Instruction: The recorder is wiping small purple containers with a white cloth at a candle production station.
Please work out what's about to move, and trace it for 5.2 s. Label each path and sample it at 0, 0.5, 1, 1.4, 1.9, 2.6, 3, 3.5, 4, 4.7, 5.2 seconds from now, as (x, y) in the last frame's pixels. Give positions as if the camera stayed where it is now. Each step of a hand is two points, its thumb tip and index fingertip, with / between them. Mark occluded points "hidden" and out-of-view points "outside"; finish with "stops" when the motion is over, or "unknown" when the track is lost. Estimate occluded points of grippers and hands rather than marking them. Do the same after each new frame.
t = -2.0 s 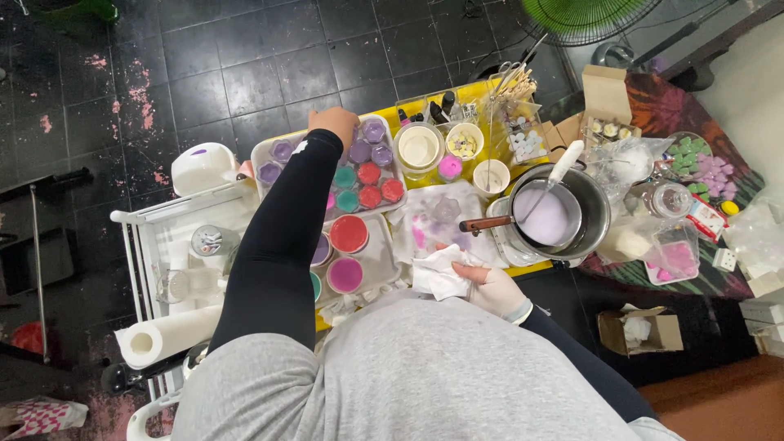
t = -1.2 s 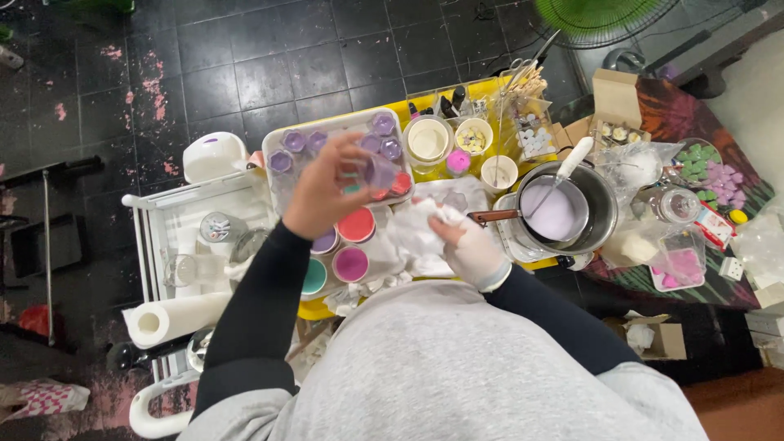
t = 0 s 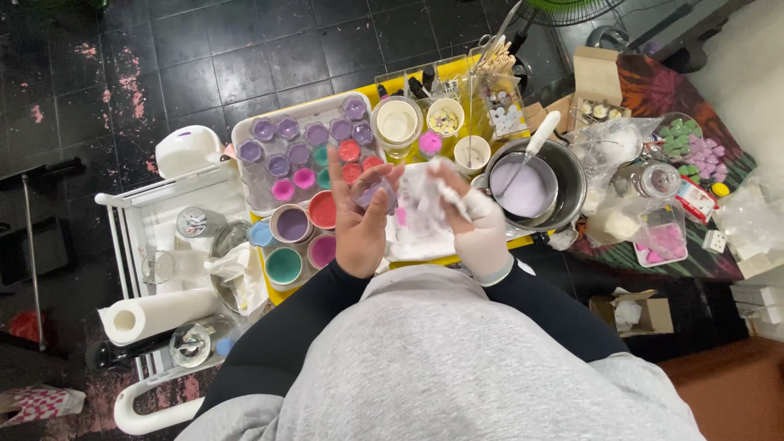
white cloth: (429, 202) (389, 205) (428, 199) (396, 189) (420, 220) (424, 221) (430, 220) (454, 178) (396, 195) (442, 206) (388, 205)
small purple candle jar: (376, 195) (378, 196) (380, 198) (380, 196) (379, 193) (413, 221) (401, 222) (382, 216) (378, 215) (373, 213) (379, 225)
left hand: (381, 193)/(332, 150) (347, 180)/(367, 148) (365, 195)/(349, 149) (342, 186)/(378, 160) (364, 202)/(341, 142) (423, 237)/(438, 218) (409, 232)/(418, 222) (376, 207)/(360, 166) (366, 183)/(411, 193) (397, 220)/(362, 166) (395, 247)/(330, 166)
right hand: (438, 211)/(433, 168) (388, 243)/(361, 222) (440, 229)/(422, 210) (390, 236)/(364, 211) (426, 252)/(413, 221) (439, 197)/(415, 201) (448, 198)/(416, 198) (460, 183)/(454, 150) (398, 240)/(374, 218) (446, 212)/(438, 184) (393, 243)/(388, 191)

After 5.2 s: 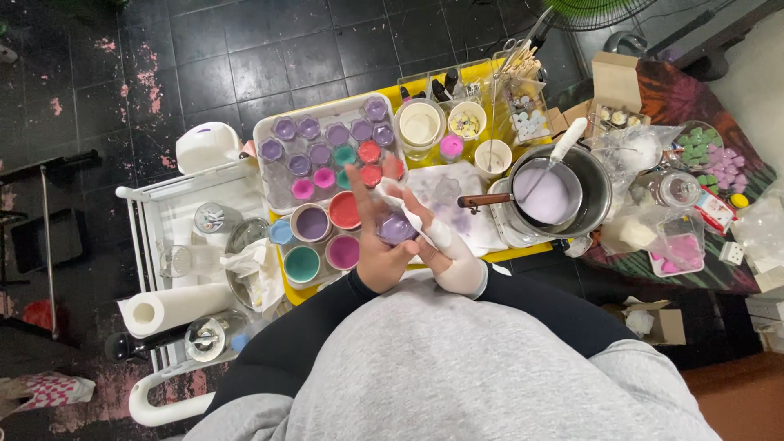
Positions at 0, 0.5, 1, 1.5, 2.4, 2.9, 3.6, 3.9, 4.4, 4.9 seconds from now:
white cloth: (404, 208) (433, 231) (449, 233) (431, 223) (403, 198) (428, 218) (433, 230) stops
small purple candle jar: (396, 228) (406, 236) (422, 255) (384, 212) (349, 181) (330, 164) hidden hidden hidden hidden
left hand: (412, 251)/(347, 167) (441, 242)/(357, 205) (424, 257)/(431, 264) (410, 227)/(345, 176) (373, 195)/(407, 198) (344, 175)/(313, 132) (348, 109)/(322, 66) (352, 103)/(334, 72) (356, 113)/(359, 105) (353, 121)/(362, 98)
right hand: (409, 247)/(405, 194) (427, 244)/(404, 214) (438, 233)/(414, 226) (437, 210)/(424, 196) (404, 237)/(383, 226) (437, 226)/(420, 201) (443, 231)/(430, 213) stops

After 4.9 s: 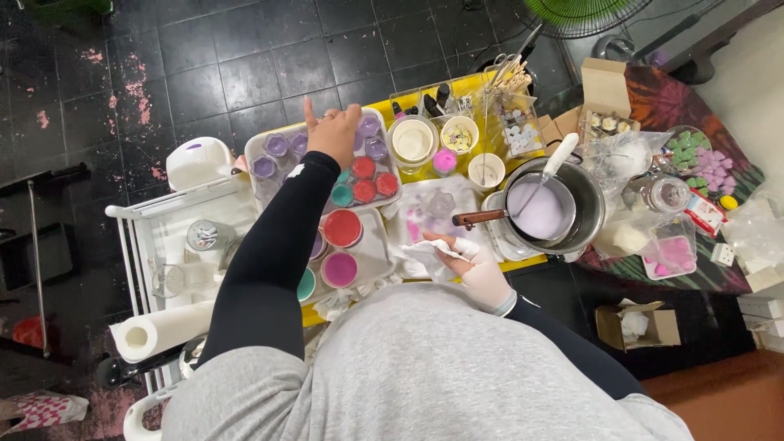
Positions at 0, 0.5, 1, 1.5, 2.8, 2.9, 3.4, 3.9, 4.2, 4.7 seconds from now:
white cloth: (431, 252) (421, 220) (417, 245) (439, 222) (430, 233) (438, 233) (444, 250) (433, 266) stops
small purple candle jar: (354, 137) (389, 228) (410, 262) (425, 250) (412, 242) (417, 242) (412, 261) (339, 148) (347, 133) hidden
left hand: (344, 139)/(353, 116) (390, 239)/(365, 203) (418, 279)/(395, 239) (400, 233)/(412, 202) (418, 252)/(394, 201) (429, 253)/(396, 203) (437, 264)/(419, 258) (355, 157)/(328, 117) (349, 139)/(335, 97) (339, 141)/(352, 102)
right hand: (438, 253)/(425, 238) (430, 235)/(418, 205) (417, 258)/(400, 226) (452, 241)/(436, 200) (419, 266)/(426, 205) (436, 248)/(417, 202) (434, 257)/(417, 244) (449, 265)/(427, 254) (447, 265)/(424, 253) (443, 263)/(422, 250)

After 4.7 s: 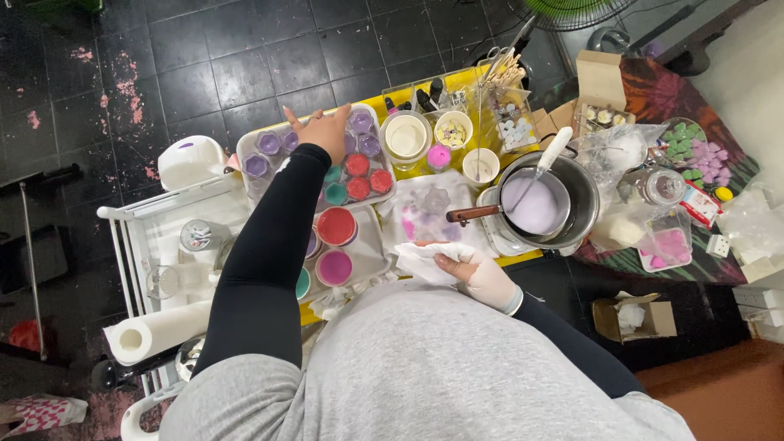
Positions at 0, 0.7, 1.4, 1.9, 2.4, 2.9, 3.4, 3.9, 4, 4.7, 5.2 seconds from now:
white cloth: (426, 262) (429, 264) (416, 234) (431, 230) (419, 255) (434, 232) (432, 265) (434, 269) (436, 260) (396, 240) (410, 256)
small purple candle jar: (360, 121) (368, 123) (389, 251) (434, 294) (430, 291) (427, 288) (416, 308) (401, 311) (395, 303) (388, 268) (384, 251)
left hand: (332, 138)/(345, 98) (359, 123)/(368, 119) (402, 251)/(362, 206) (427, 293)/(391, 236) (398, 263)/(389, 235) (426, 292)/(385, 242) (442, 315)/(395, 242) (439, 311)/(389, 215) (430, 305)/(376, 210) (350, 213)/(394, 239) (358, 215)/(379, 205)
right hand: (438, 259)/(416, 247) (438, 263)/(419, 248) (430, 251)/(413, 221) (445, 216)/(417, 209) (424, 290)/(409, 289) (446, 225)/(418, 223) (443, 301)/(402, 258) (429, 291)/(412, 279) (429, 286)/(418, 284) (398, 279)/(369, 266) (421, 287)/(399, 283)

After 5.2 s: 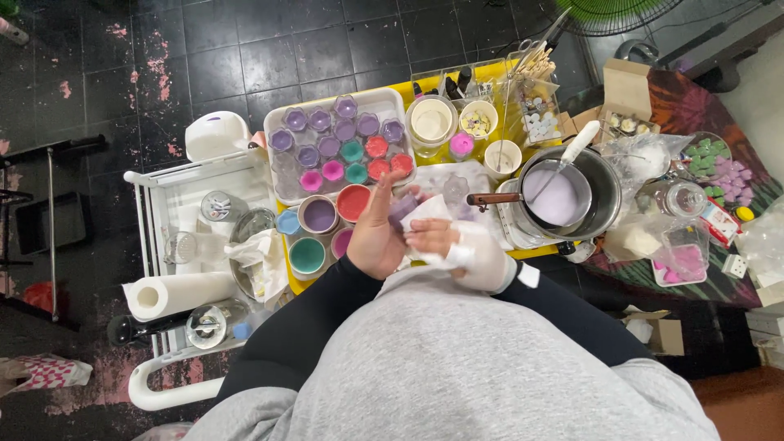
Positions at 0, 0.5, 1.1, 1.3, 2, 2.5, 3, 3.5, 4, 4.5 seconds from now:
white cloth: (428, 223) (448, 203) (451, 212) (437, 231) (472, 244) (469, 245) (466, 248) (452, 218) (429, 212) (463, 225)
small purple candle jar: (404, 211) (434, 219) (431, 225) (393, 183) (386, 99) stops
small purple candle jar: (392, 130) (392, 130) (392, 130) (392, 130) (392, 130) (395, 145) (398, 161) (401, 178) (428, 230) (447, 232)
left hand: (380, 179)/(399, 175) (446, 233)/(438, 191) (439, 228)/(430, 195) (417, 197)/(381, 155) (393, 110)/(369, 61) (400, 124)/(377, 90) (389, 128)/(381, 98) (402, 186)/(372, 152) (436, 249)/(411, 200) (454, 261)/(432, 205)
right hand: (435, 255)/(414, 248) (456, 198)/(431, 181) (453, 209)/(431, 196) (456, 217)/(431, 198) (483, 243)/(464, 223) (480, 242)/(460, 223) (475, 245)/(456, 226) (459, 226)/(444, 205) (435, 236)/(425, 194) (469, 225)/(435, 214)

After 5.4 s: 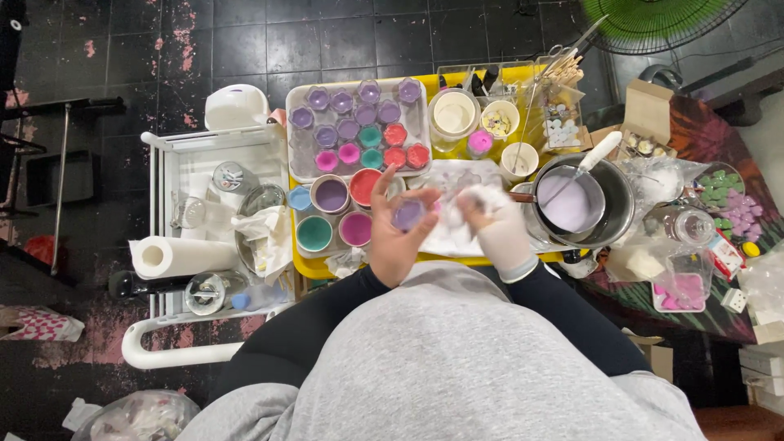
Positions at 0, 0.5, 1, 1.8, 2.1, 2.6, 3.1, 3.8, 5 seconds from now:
white cloth: (468, 211) (432, 199) (427, 224) (452, 208) (451, 220) (476, 239) (482, 247) (465, 250) (460, 254)
small purple candle jar: (408, 214) (408, 204) (408, 195) (425, 220) (421, 221) (397, 131) (423, 118) hidden (439, 110)
left hand: (438, 221)/(400, 169) (381, 180)/(455, 185) (369, 167)/(415, 159) (444, 231)/(432, 197) (440, 231)/(428, 200) (407, 146)/(381, 90) (422, 132)/(421, 68) (421, 121)/(432, 72) (445, 250)/(441, 243)
right hand: (457, 206)/(449, 202) (420, 237)/(403, 216) (438, 256)/(413, 236) (449, 202)/(427, 185) (446, 219)/(426, 200) (491, 227)/(474, 196) (499, 242)/(485, 211) (482, 237)/(466, 216) (461, 254)/(463, 243)

